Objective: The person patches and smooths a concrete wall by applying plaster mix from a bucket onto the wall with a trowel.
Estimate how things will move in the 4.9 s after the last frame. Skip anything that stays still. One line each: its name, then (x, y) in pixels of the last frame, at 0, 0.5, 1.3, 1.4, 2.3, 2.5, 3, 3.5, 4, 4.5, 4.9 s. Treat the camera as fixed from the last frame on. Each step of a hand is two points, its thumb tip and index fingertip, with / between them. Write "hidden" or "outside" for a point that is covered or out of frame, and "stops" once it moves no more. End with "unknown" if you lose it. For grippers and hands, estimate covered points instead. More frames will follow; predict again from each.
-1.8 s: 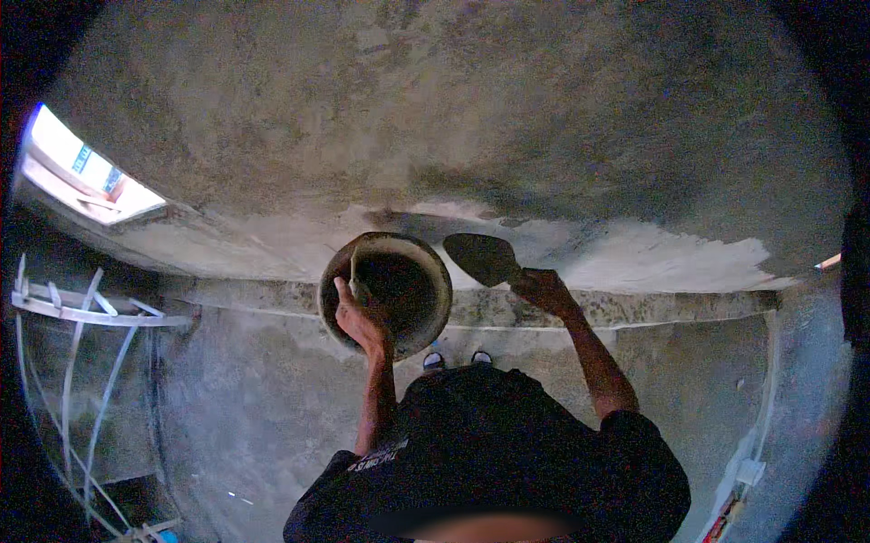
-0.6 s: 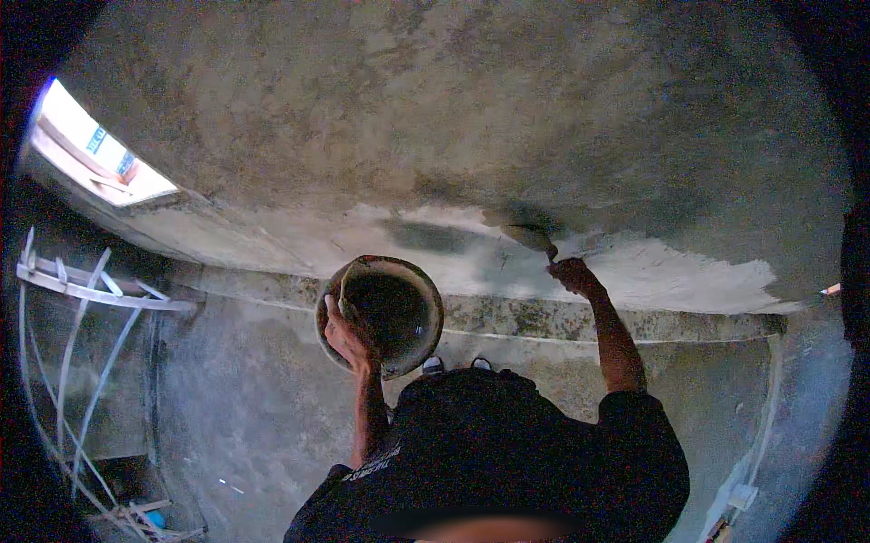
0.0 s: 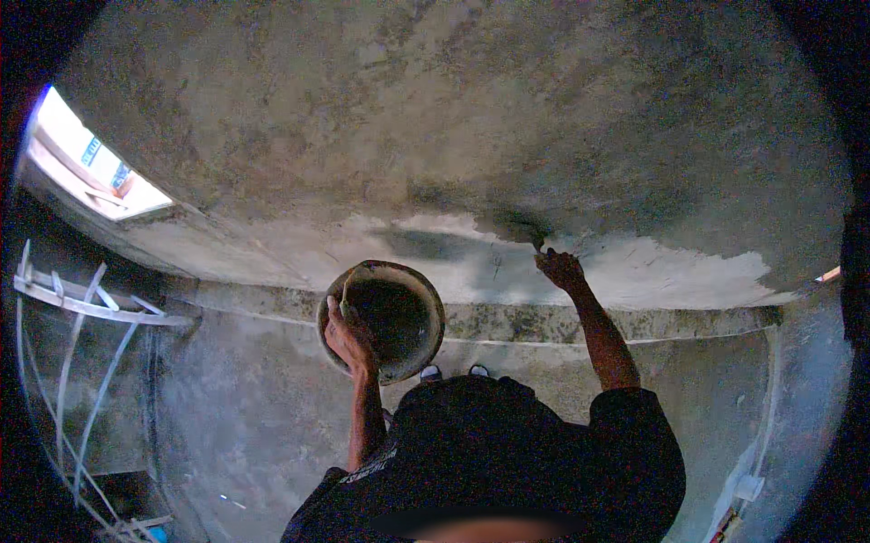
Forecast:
round plaster bucket: (382, 322) (380, 328) (382, 325) (384, 323) (385, 321) (384, 321) (384, 314) (367, 318) (366, 309) (373, 309) (397, 311)
pointed masonry trowel: (523, 232) (521, 230) (522, 248) (520, 248) (525, 232) (528, 251) (422, 295) (405, 297) (388, 300) (371, 303) (440, 292)
left hand: (327, 302)/(354, 316) (331, 304)/(357, 308) (335, 295)/(360, 306) (334, 296)/(356, 294) (340, 293)/(355, 287) (340, 292)/(357, 293) (350, 285)/(364, 286) (329, 311)/(344, 316) (390, 319)/(389, 336) (356, 313)/(373, 311) (346, 301)/(369, 292)
right hand: (541, 262)/(546, 259) (534, 262)/(544, 257) (541, 272)/(547, 267) (541, 273)/(550, 269) (543, 260)/(544, 255) (547, 276)/(559, 275) (467, 297)/(468, 281) (395, 311)/(394, 301) (409, 324)/(407, 324) (402, 336)/(408, 330) (477, 333)/(474, 308)

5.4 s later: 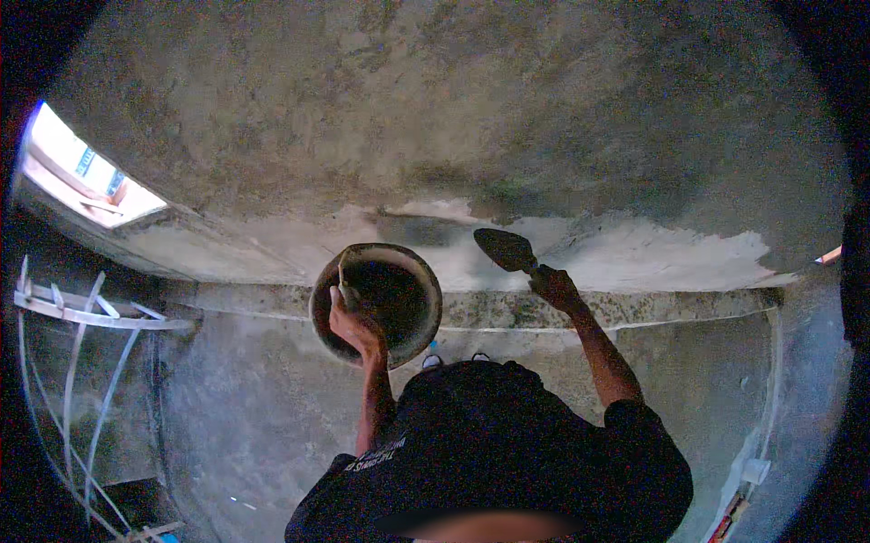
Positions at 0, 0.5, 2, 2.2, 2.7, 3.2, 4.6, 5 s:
round plaster bucket: (377, 305) (372, 321) (370, 322) (370, 318) (369, 314) (373, 310) (362, 305) (339, 310)
pointed masonry trowel: (511, 254) (513, 225) (509, 231) (510, 217) (501, 213) (511, 229) hidden hidden
left hand: (332, 287)/(351, 284) (319, 314)/(329, 302) (317, 310)/(330, 300) (320, 305)/(334, 301) (316, 301)/(333, 296) (321, 290)/(335, 285) (329, 308)/(340, 309) (321, 327)/(334, 340)
right hand: (531, 286)/(538, 277) (533, 255)/(539, 253) (530, 256)/(536, 246) (528, 245)/(532, 234) (520, 241)/(531, 236) (535, 251)/(536, 240) (399, 308)/(405, 305) (393, 308)/(395, 305)

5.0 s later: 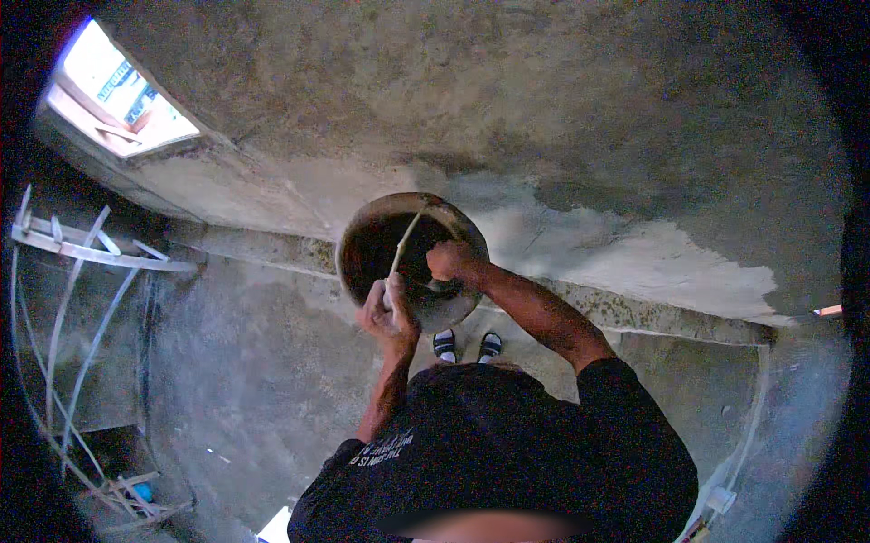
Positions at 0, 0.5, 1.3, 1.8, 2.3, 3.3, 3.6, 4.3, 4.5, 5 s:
round plaster bucket: (412, 263) (410, 256) (410, 262) (391, 267) (374, 262) (401, 247) (404, 253) (404, 245) (404, 244) (372, 245)
pointed masonry trowel: hidden (392, 276) (514, 233) (539, 229) (556, 208) (548, 222) (546, 203) (480, 223) (435, 241) (405, 251)
left hand: (390, 278)/(398, 295) (441, 287)/(441, 294) (347, 262)/(362, 245) (329, 257)/(340, 239) (334, 252)/(320, 240) (334, 221)/(357, 213) (340, 226)/(356, 217) (351, 217)/(372, 225) (360, 217)/(379, 231) (331, 260)/(350, 279)
right hand: (436, 272)/(438, 269) (411, 282)/(410, 291) (537, 279)/(536, 277) (560, 264)/(565, 256) (573, 239)/(564, 225) (567, 252)/(559, 239) (565, 231)/(560, 215) (511, 265)/(519, 244) (464, 252)/(464, 233) (403, 254)/(408, 253)

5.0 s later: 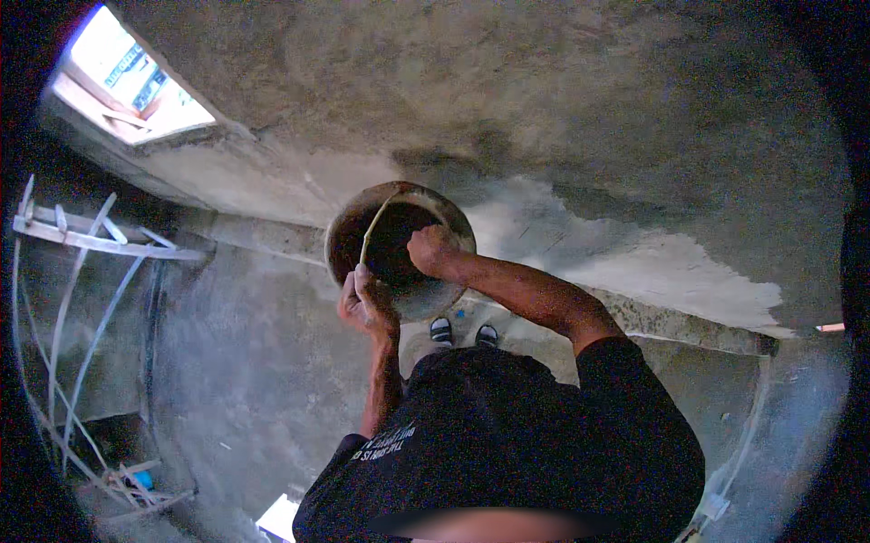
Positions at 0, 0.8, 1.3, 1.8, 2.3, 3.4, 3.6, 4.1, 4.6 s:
round plaster bucket: (400, 252) (394, 254) (422, 268) (418, 263) (413, 283) (421, 275) (424, 277) (418, 285) (416, 284)
pointed masonry trowel: (425, 253) (377, 267) (418, 253) (529, 245) (561, 226) (575, 219) (578, 209) (570, 221) (571, 206)
left hand: (358, 268)/(376, 286) (428, 290)/(433, 301) (371, 256)/(396, 275) (365, 247)/(387, 261) (353, 261)/(371, 255) (366, 253)/(384, 252) (373, 253)/(390, 253) (372, 262)/(381, 256) (364, 261)/(380, 255)
right hand: (422, 255)/(427, 254) (396, 284)/(396, 284) (451, 305)/(455, 269) (552, 289)/(553, 267) (581, 261)/(580, 259) (593, 255)/(597, 262) (590, 239)/(598, 235) (592, 250)/(591, 240) (584, 237)/(587, 225)

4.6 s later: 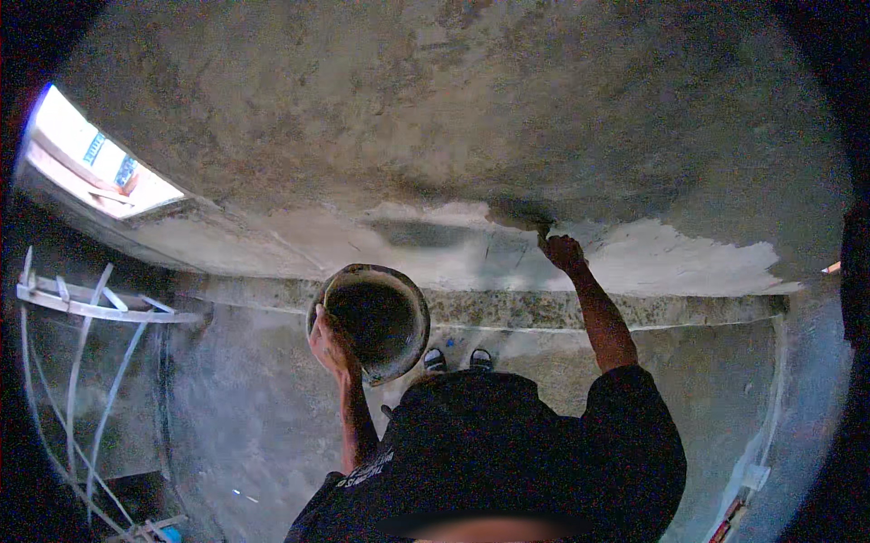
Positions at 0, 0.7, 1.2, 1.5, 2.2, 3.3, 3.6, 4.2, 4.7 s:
round plaster bucket: (368, 324) (372, 320) (377, 318) (378, 314) (372, 318) (377, 314) (377, 315) (379, 307) (359, 297)
pointed masonry trowel: (526, 217) (526, 221) (524, 225) (517, 231) (538, 238) (533, 227) (536, 219) (472, 263) hidden
left hand: (317, 311)/(333, 303) (321, 307)/(339, 308) (325, 298)/(342, 299) (326, 297)/(341, 296) (322, 302)/(337, 303) (329, 293)/(347, 294) (330, 292)/(348, 297) (341, 281)/(356, 287) (321, 303)/(341, 320)
right hand: (546, 244)/(545, 232) (546, 244)/(554, 243) (544, 253)/(548, 254) (534, 251)/(542, 252) (564, 254)/(568, 250) (559, 250)/(555, 237) (556, 239)/(566, 242) (514, 290)/(515, 269) (402, 283)/(405, 280)

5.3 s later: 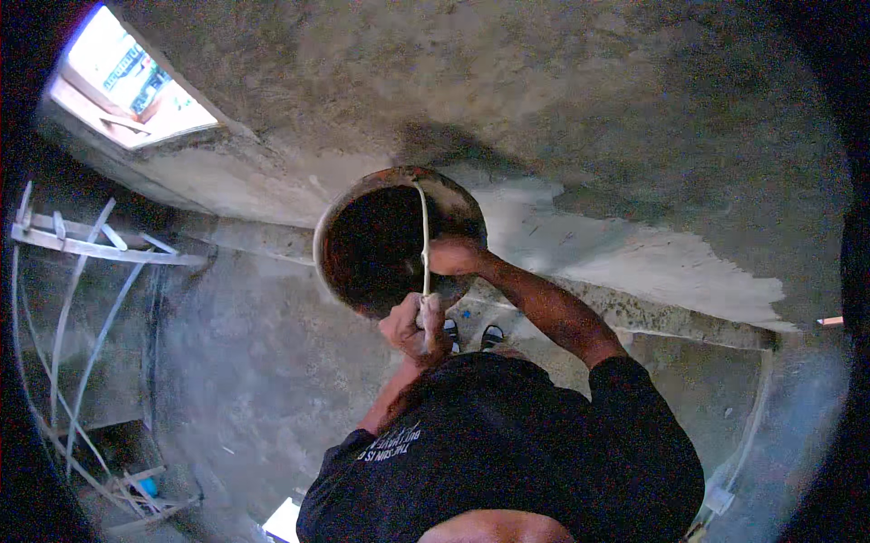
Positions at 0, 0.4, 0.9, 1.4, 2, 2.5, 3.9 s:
round plaster bucket: (400, 246) (395, 247) (433, 245) (461, 248) (431, 275) (424, 283) (428, 286)
pointed masonry trowel: hidden hidden (421, 241) (529, 247) (561, 224) (570, 205) (575, 207)
left hand: (429, 296)/(427, 312) (436, 288)/(436, 305) (380, 252)/(407, 258) (404, 236)/(423, 233) (375, 261)/(387, 250) (369, 269)/(384, 258) (370, 268)/(382, 259)
right hand: (433, 268)/(439, 263) (411, 295)/(399, 281) (454, 273)/(451, 281) (551, 291)/(555, 274) (579, 261)/(584, 260) (582, 239)/(585, 247) (584, 243)/(585, 239)

